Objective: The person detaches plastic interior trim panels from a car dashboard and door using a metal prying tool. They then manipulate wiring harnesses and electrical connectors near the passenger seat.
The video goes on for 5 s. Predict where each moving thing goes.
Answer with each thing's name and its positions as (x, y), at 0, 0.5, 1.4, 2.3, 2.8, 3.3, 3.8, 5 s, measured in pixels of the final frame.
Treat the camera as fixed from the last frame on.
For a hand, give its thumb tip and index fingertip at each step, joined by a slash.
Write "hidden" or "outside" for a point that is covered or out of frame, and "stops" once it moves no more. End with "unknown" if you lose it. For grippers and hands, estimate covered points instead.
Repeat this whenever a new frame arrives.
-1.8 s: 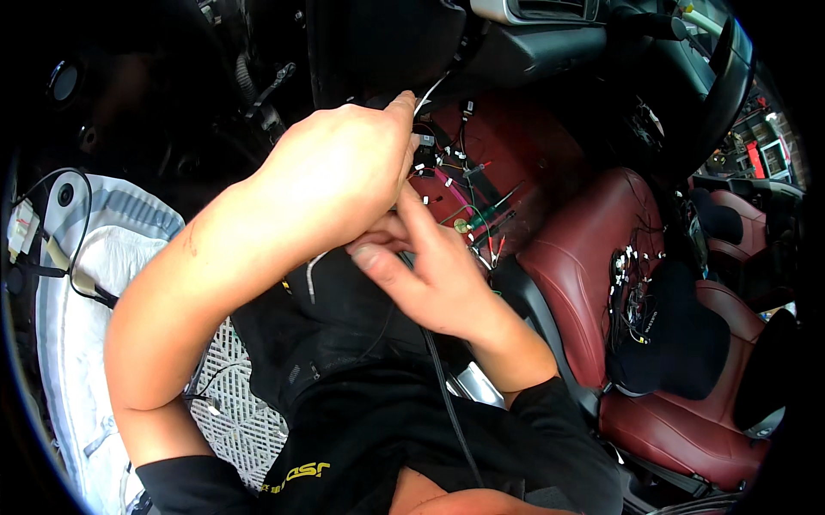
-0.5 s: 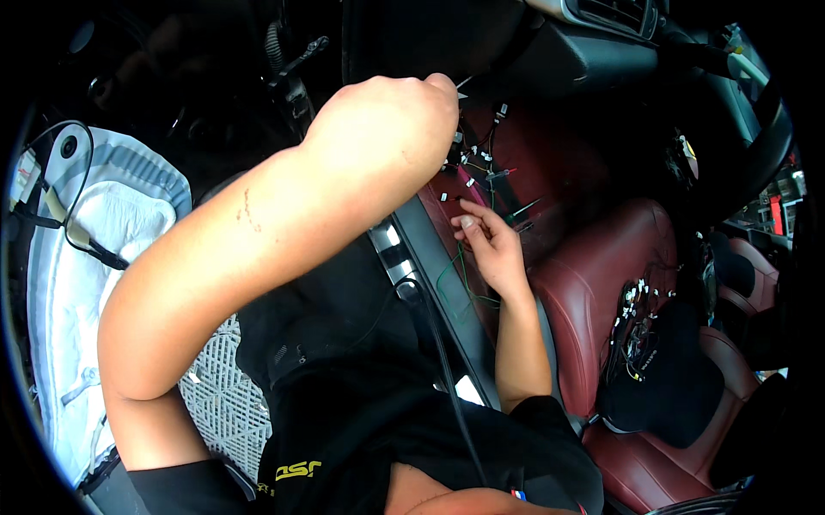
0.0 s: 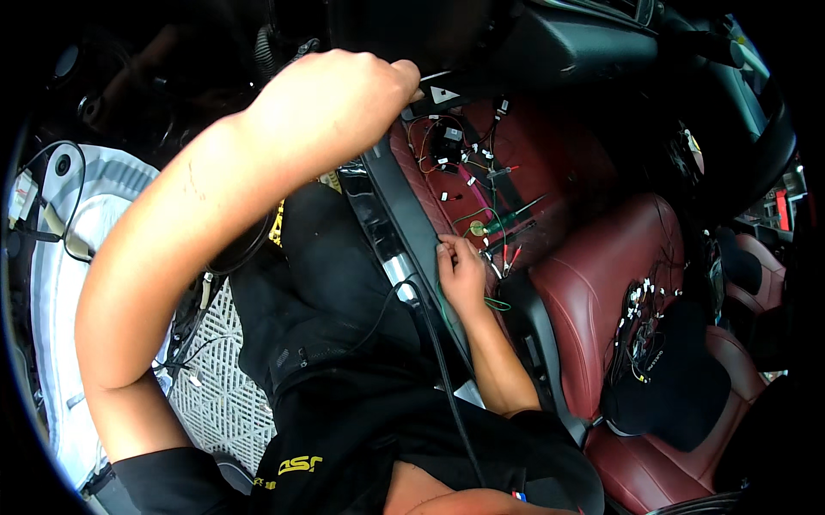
metal pry tool: hidden hidden (485, 199) (505, 139) (496, 144) (523, 177) hidden (569, 192)
padded black trim with buttons: (593, 45) (593, 45) (593, 45) (593, 45) (593, 45) (593, 45) (545, 55) (553, 74)
left hand: (407, 94)/(381, 86) (393, 73)/(366, 69) (471, 224)/(482, 201) (440, 107)/(447, 62) (434, 89)/(438, 62) (549, 143)/(525, 33) (496, 61)/(484, 44) (552, 115)/(516, 42)
right hand: (442, 246)/(445, 238) (442, 245)/(443, 240) (421, 248)/(429, 221) (518, 213)/(546, 184) (498, 209)/(525, 182) (521, 203)/(539, 181) (503, 88)/(561, 25) (539, 91)/(578, 33)

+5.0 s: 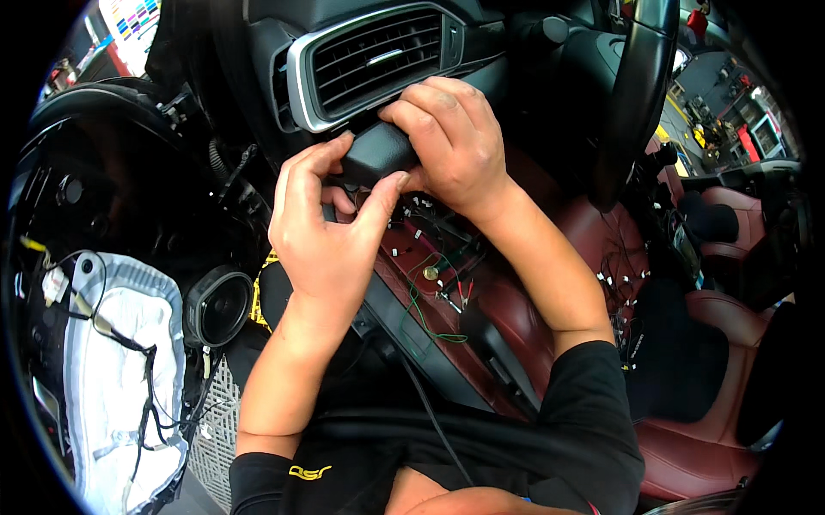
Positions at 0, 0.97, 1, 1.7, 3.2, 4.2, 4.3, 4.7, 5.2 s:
padded black trim with buttons: (393, 144) (405, 130) (408, 131) (396, 138) (426, 116) (512, 111) (506, 116) (421, 153) (462, 174)
left hand: (395, 178)/(347, 140) (384, 173)/(375, 112) (379, 171)/(373, 111) (368, 174)/(377, 114) (384, 171)/(371, 106) (213, 305)/(205, 293) (199, 317)/(188, 306) (207, 315)/(195, 308) (204, 322)/(191, 316)
right hand: (375, 167)/(394, 106) (432, 135)/(420, 93) (431, 133)/(418, 93) (419, 116)/(408, 95) (519, 85)/(486, 76) (496, 90)/(479, 80) (492, 109)/(487, 98) (413, 185)/(400, 132) (436, 189)/(478, 112)

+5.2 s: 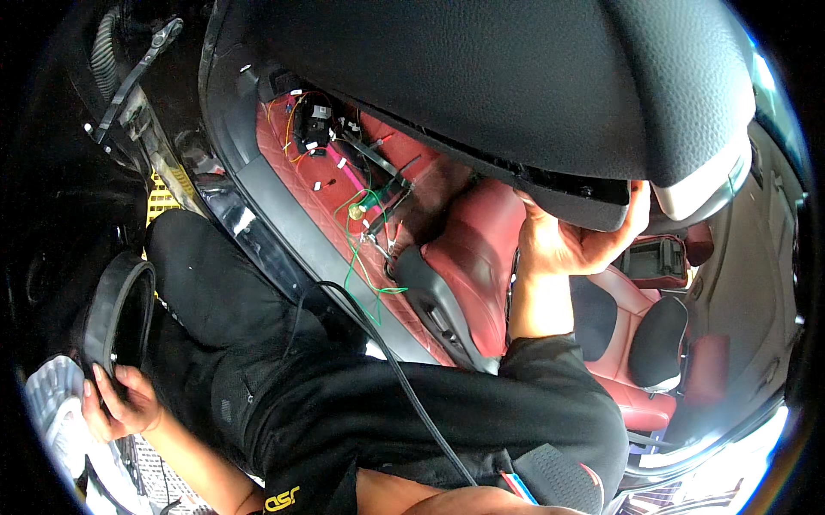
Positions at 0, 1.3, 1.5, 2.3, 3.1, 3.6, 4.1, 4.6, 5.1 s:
metal pry tool: (376, 158) (376, 158) (376, 158) hidden (612, 431) outside outside (418, 288) (424, 318)
black plastic panel with blue connector: (412, 131) (412, 131) (412, 131) (412, 131) (477, 146) (457, 143) (461, 142) (461, 135) (452, 131)
padded black trim with buttons: (580, 203) hidden hidden (585, 169) stops
left hand: (108, 364)/(90, 366) (513, 139)/(491, 122) (510, 137)/(476, 120) (447, 148)/(435, 126) (400, 147)/(442, 126) (392, 142)/(434, 118) (407, 127)/(438, 110) (441, 140)/(439, 125) (415, 144)/(437, 126)
right hand: (509, 180)/(639, 175) (411, 165)/(420, 146) (444, 167)/(449, 148) (378, 162)/(378, 152) (711, 389)/(719, 395) unknown

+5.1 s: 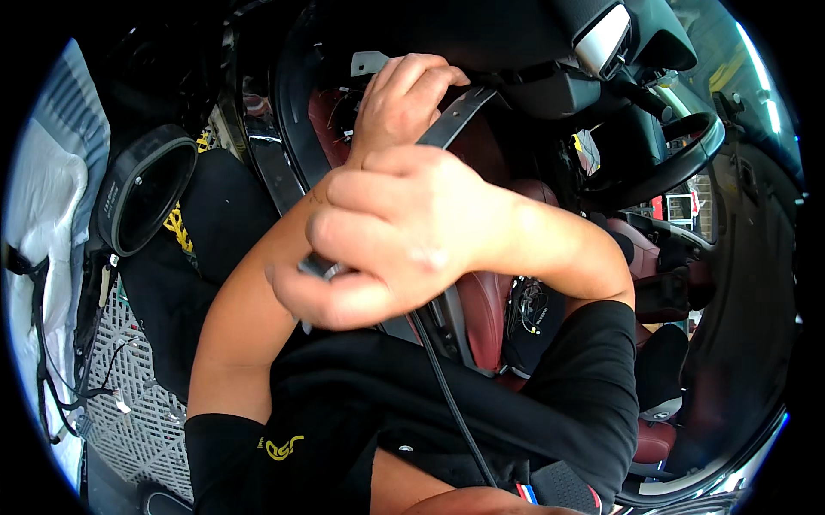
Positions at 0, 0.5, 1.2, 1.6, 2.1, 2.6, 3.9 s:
metal pry tool: (436, 136) (486, 191) (523, 199) (580, 169) (588, 149) (600, 158) hidden
black plastic panel with blue connector: (467, 85) (470, 92) (471, 95) (473, 104) (463, 105) (470, 97) (465, 95)
left hand: (440, 96)/(457, 80) (422, 99)/(456, 82) (428, 102)/(459, 83) (429, 107)/(458, 89) (429, 108)/(451, 90) (497, 123)/(470, 93) (480, 113)/(447, 93)
right hand: (328, 251)/(303, 262) (422, 339)/(426, 374) (485, 319)/(516, 310) (688, 289)/(670, 244) (731, 175)/(698, 142) (721, 190)/(673, 201) (693, 134)/(685, 127)

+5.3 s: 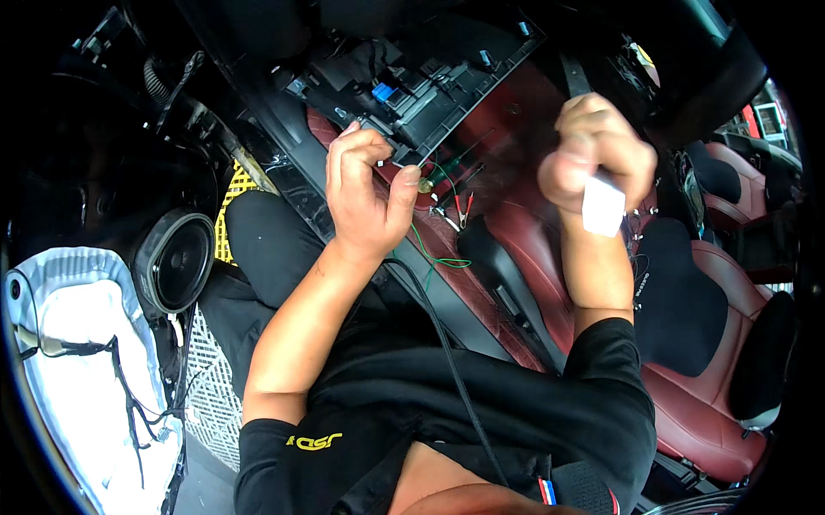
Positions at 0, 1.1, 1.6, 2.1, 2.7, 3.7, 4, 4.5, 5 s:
metal pry tool: (593, 161) (505, 96) (500, 100) (501, 100) (490, 103) (488, 102) (492, 102) stops
left hand: (422, 168)/(386, 153) (300, 256)/(252, 191) (398, 165)/(352, 98) (297, 60)/(320, 27) (281, 39)/(321, 6) (289, 48)/(321, 27) (295, 41)/(327, 15) (301, 49)/(335, 20) (299, 51)/(325, 28)
right hand: (563, 122)/(580, 132) (472, 89)/(486, 87) (474, 89)/(483, 84) (471, 93)/(478, 87) (462, 102)/(464, 91) stops

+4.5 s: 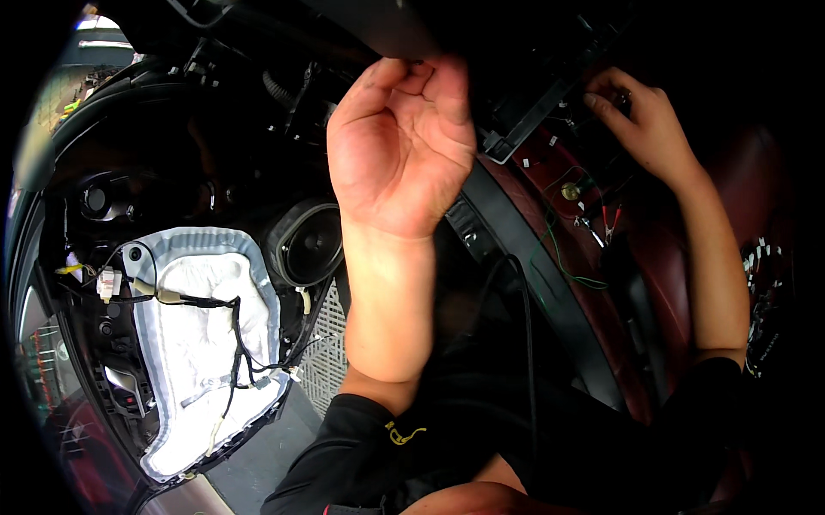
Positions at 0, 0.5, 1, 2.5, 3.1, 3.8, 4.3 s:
metal pry tool: (621, 98) (625, 98) (624, 97) (583, 151) (583, 151) hidden hidden
small metal retaining clip: hidden (406, 47) (412, 167) (487, 125) (488, 132) (490, 139) (512, 141)
left hand: (381, 61)/(399, 28) (379, 64)/(397, 37) (405, 151)/(407, 119) (466, 129)/(480, 103) (499, 160)/(478, 121) (510, 176)/(487, 127) (496, 146)/(500, 136)
right hand: (594, 98)/(594, 89) (598, 97)/(598, 88) (596, 98)/(599, 88) (608, 137)/(606, 107) (604, 140)/(603, 110) (603, 132)/(598, 103) (563, 166)/(556, 135)

